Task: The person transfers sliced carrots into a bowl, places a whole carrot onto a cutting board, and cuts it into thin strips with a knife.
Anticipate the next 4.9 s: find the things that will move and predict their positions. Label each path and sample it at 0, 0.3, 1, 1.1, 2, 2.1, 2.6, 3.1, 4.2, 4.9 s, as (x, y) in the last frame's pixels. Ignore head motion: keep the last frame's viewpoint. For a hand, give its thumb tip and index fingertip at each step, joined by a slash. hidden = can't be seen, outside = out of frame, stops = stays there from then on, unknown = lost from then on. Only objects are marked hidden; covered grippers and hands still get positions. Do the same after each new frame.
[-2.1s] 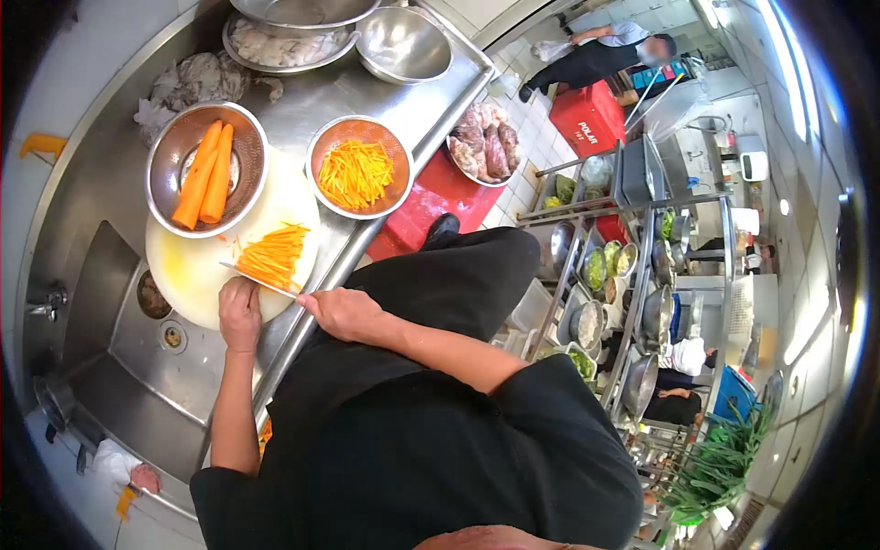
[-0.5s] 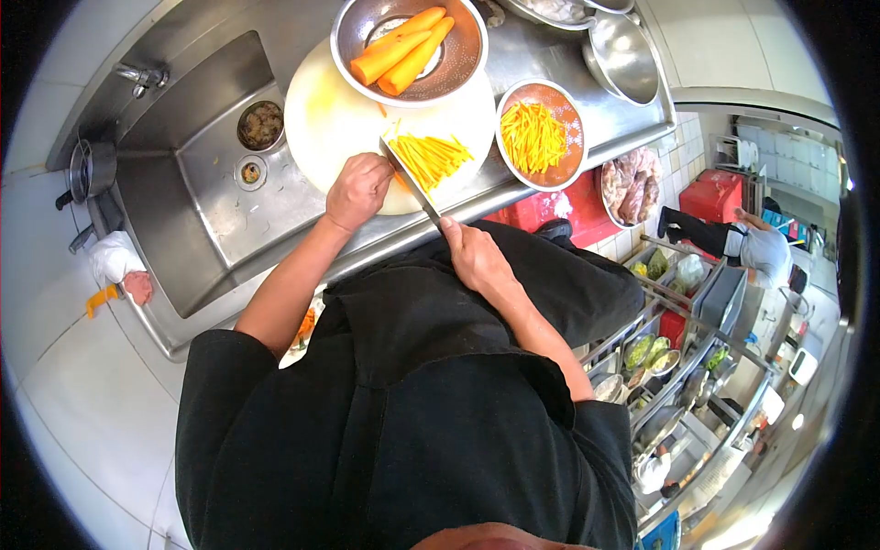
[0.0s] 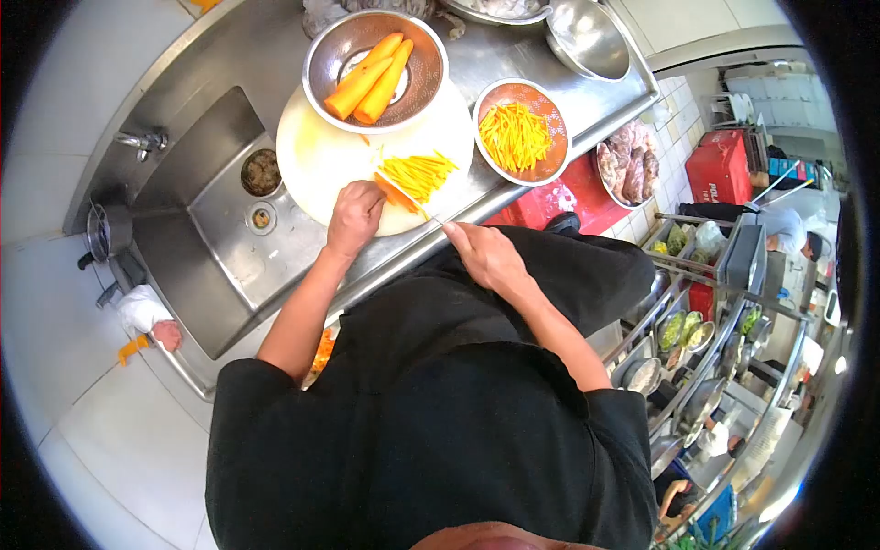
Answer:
cleaver with wooden handle: (413, 201) (442, 193) (544, 204) (519, 200) (468, 197) (459, 211) (466, 218) (545, 183) (440, 230) (544, 193)
bunch of thin carrot strips: (421, 173) (432, 167) (549, 145) (544, 147) hidden hidden hidden hidden hidden hidden
small pile of carrot strips: (396, 194) (420, 190) (420, 190) (420, 190) (420, 168) (420, 164) (433, 156) (526, 124) hidden hidden
left hand: (379, 200)/(381, 194) (391, 213)/(393, 195) (538, 165)/(536, 146) (520, 134)/(521, 118) (445, 181)/(405, 152) (441, 176)/(413, 152) (450, 168)/(440, 141) (528, 132)/(529, 114) (429, 169)/(405, 142) (523, 112)/(523, 108)
right hand: (447, 227)/(455, 233) (470, 237)/(490, 217) (550, 239)/(563, 238) (543, 241)/(544, 233) (489, 225)/(490, 232) (478, 235)/(479, 243) (474, 243)/(475, 252) (537, 215)/(529, 223) (447, 236)/(450, 244) (533, 228)/(527, 235)

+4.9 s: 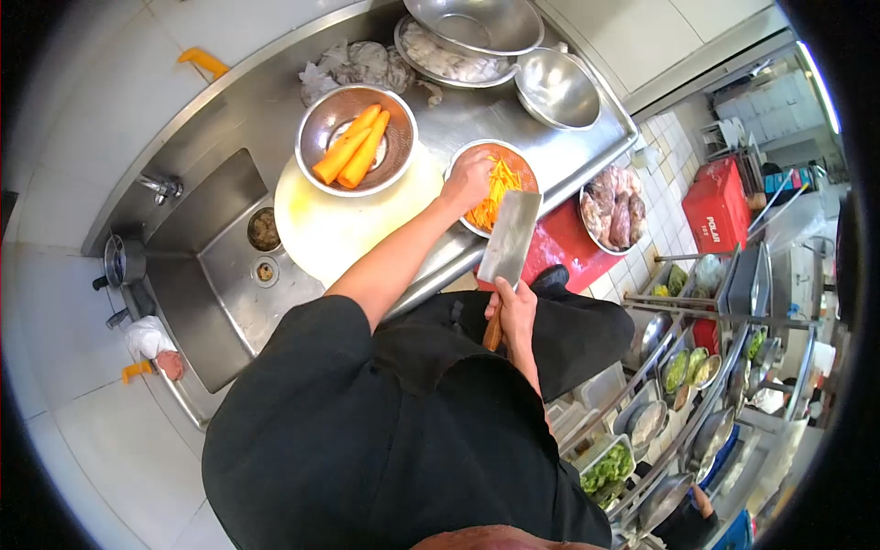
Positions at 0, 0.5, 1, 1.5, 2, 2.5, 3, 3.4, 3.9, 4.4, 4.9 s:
cleaver with wooden handle: (509, 243) (441, 248) (430, 252) (430, 250) (429, 245) (427, 243) (428, 242) (427, 240) (423, 239) (417, 254) (413, 253)
peeled carrot: (338, 155) (338, 155) (348, 144) (321, 169) (357, 251) (371, 245) stops
left hand: (489, 170)/(490, 166) (338, 191)/(322, 160) (348, 156)/(334, 140) (328, 182)/(320, 158) (354, 238)/(344, 224) (367, 264)/(371, 233) (377, 264)/(377, 239) (383, 268)/(379, 240) (383, 268)/(373, 245) (378, 267)/(369, 245) (385, 261)/(380, 245)
right hand: (499, 277)/(495, 284) (452, 295)/(454, 300) (442, 299)/(451, 290) (442, 297)/(453, 288) (446, 290)/(451, 275) (446, 283)/(453, 274) (442, 280)/(453, 274) (442, 282)/(452, 282) (445, 282)/(450, 282) (442, 293)/(452, 289) (440, 288)/(451, 286)

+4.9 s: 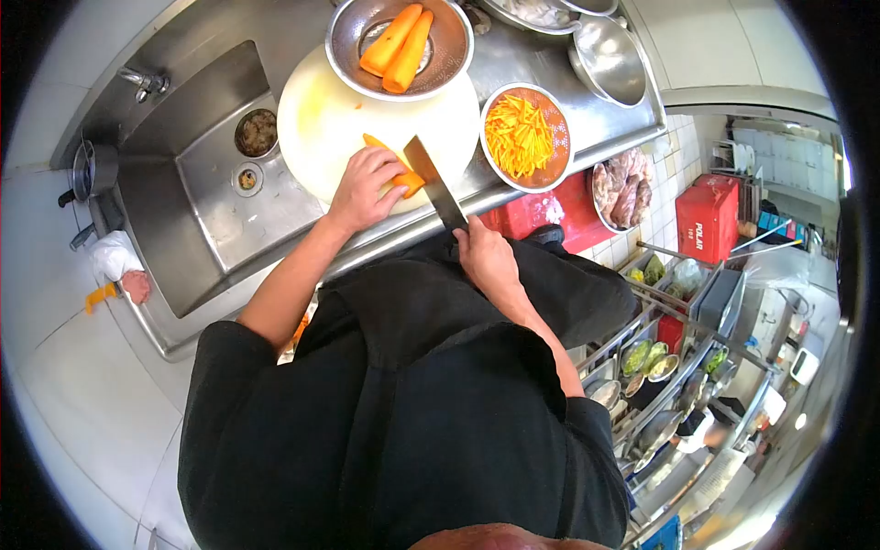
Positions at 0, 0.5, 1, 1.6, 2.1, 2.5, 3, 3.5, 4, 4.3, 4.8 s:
cleaver with wooden handle: (436, 187) (444, 182) (441, 183) (434, 186) (438, 187) (456, 185) (444, 203) (442, 191) (430, 182) (430, 177) (423, 181)
left hand: (405, 190)/(403, 171) (377, 182)/(377, 160) (400, 183)/(400, 171) (402, 186)/(400, 170) (398, 190)/(400, 173) (403, 176)/(418, 156) (389, 176)/(400, 158) (387, 181)/(388, 166) (396, 181)/(396, 165) stops
right hand: (460, 232)/(470, 231) (465, 229)/(475, 226) (465, 231)/(474, 227) (462, 230)/(470, 231) (462, 233)/(472, 230) (471, 231)/(480, 231) (466, 250)/(474, 249) (463, 238)/(473, 236) (456, 230)/(465, 227) (463, 226)/(473, 226) (464, 234)/(468, 231)

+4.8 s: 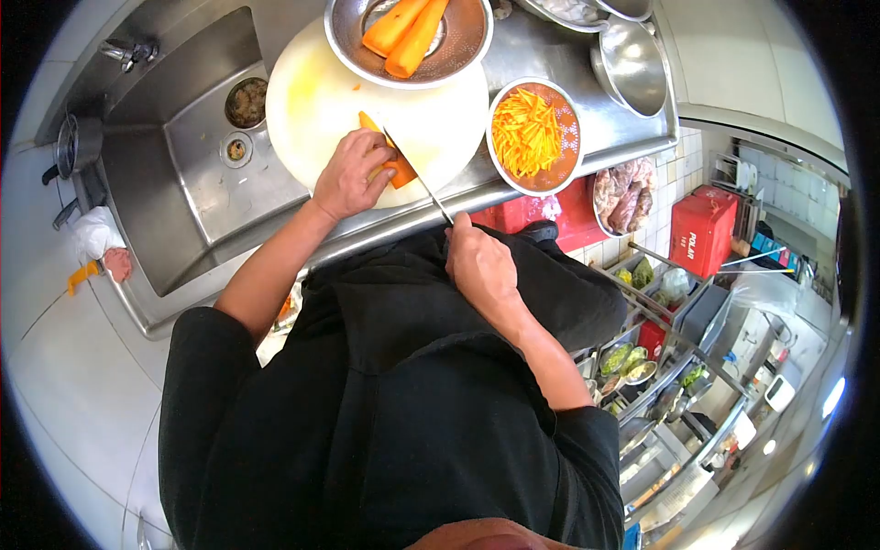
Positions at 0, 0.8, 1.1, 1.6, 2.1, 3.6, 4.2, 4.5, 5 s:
cleaver with wooden handle: (419, 177) (455, 178) (462, 187) (463, 188) (429, 188) (422, 184) (418, 163) (468, 183) (473, 192)
thin carrot slice: hidden (413, 143) (417, 146) (424, 160) stops
left hand: (392, 172)/(391, 156) (389, 169)/(390, 156) (408, 145)/(417, 134) (385, 154)/(390, 135) (390, 175)/(390, 158) (388, 171)/(389, 154) (388, 171)/(387, 155) (405, 143)/(407, 132) (412, 148)/(417, 138)
right hand: (459, 240)/(463, 236) (468, 237)/(479, 240) (467, 241)/(479, 245) (472, 245)/(482, 249) (455, 245)/(466, 247) (450, 243)/(463, 245) (441, 222)/(453, 226) (475, 242)/(485, 248) (475, 248)/(486, 256)

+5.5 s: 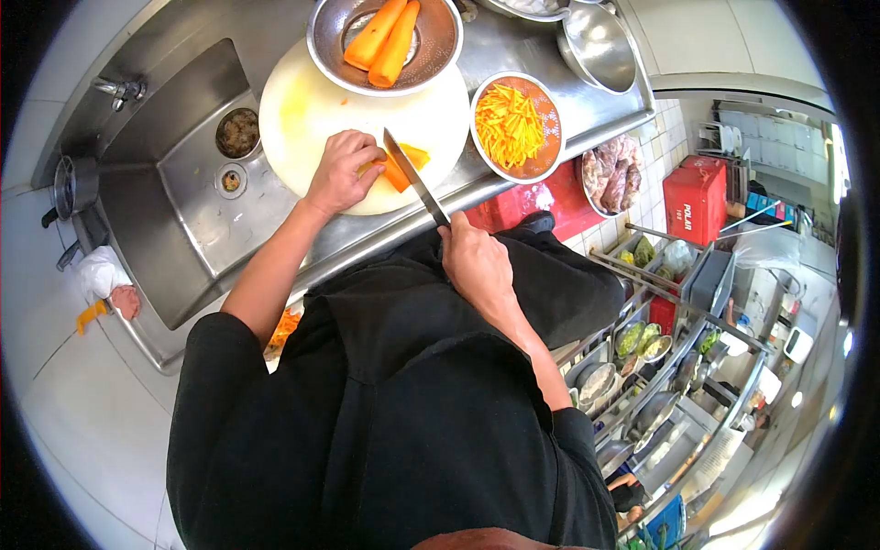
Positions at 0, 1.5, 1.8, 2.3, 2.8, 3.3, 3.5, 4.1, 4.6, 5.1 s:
cleaver with wooden handle: (417, 180) (412, 184) (394, 161) (399, 165) (405, 181) (393, 158) (394, 158) (392, 164) (398, 170) (389, 163)
right hand: (445, 230)/(460, 235) (440, 238)/(451, 240) (422, 214)/(426, 213) (425, 221)/(438, 222) (431, 235)/(442, 240) (413, 208)/(425, 209) (415, 209)/(427, 206) (423, 212)/(430, 211) (432, 224)/(442, 225) (414, 213)/(426, 213)

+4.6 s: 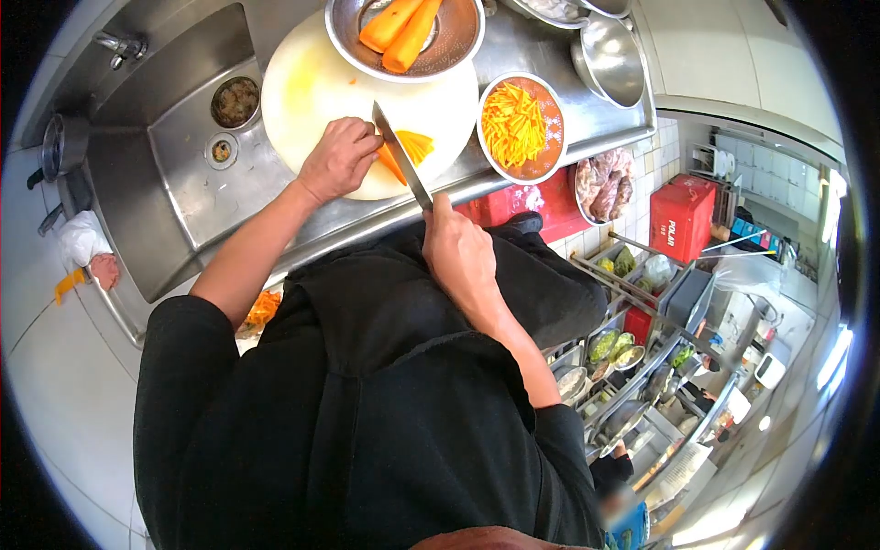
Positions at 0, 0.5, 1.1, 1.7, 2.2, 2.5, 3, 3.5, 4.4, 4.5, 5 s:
cleaver with wooden handle: (403, 158) (392, 149) (401, 164) (387, 140) (393, 158) (384, 147) (393, 156) (383, 148) (385, 153) (385, 153) (390, 158)
peeled carrot: (388, 159) (385, 158) (385, 158) (379, 152) (377, 152) (379, 158) (379, 154) (375, 152) stops
left hand: (371, 158)/(378, 143) (373, 156)/(379, 144) (371, 157)/(376, 144) (369, 153)/(368, 142) (366, 149)/(371, 137) (369, 154)/(370, 144) (366, 150)/(368, 142) (364, 150)/(363, 140) (363, 143)/(361, 138) stops
right hand: (431, 217)/(441, 218) (412, 203)/(424, 204) (431, 221)/(440, 224) (407, 192)/(421, 194) (417, 207)/(427, 209) (404, 197)/(418, 199) (423, 210)/(435, 214) (406, 197)/(419, 199) (408, 201)/(420, 205) (409, 202)/(421, 205) (418, 210)/(432, 215)

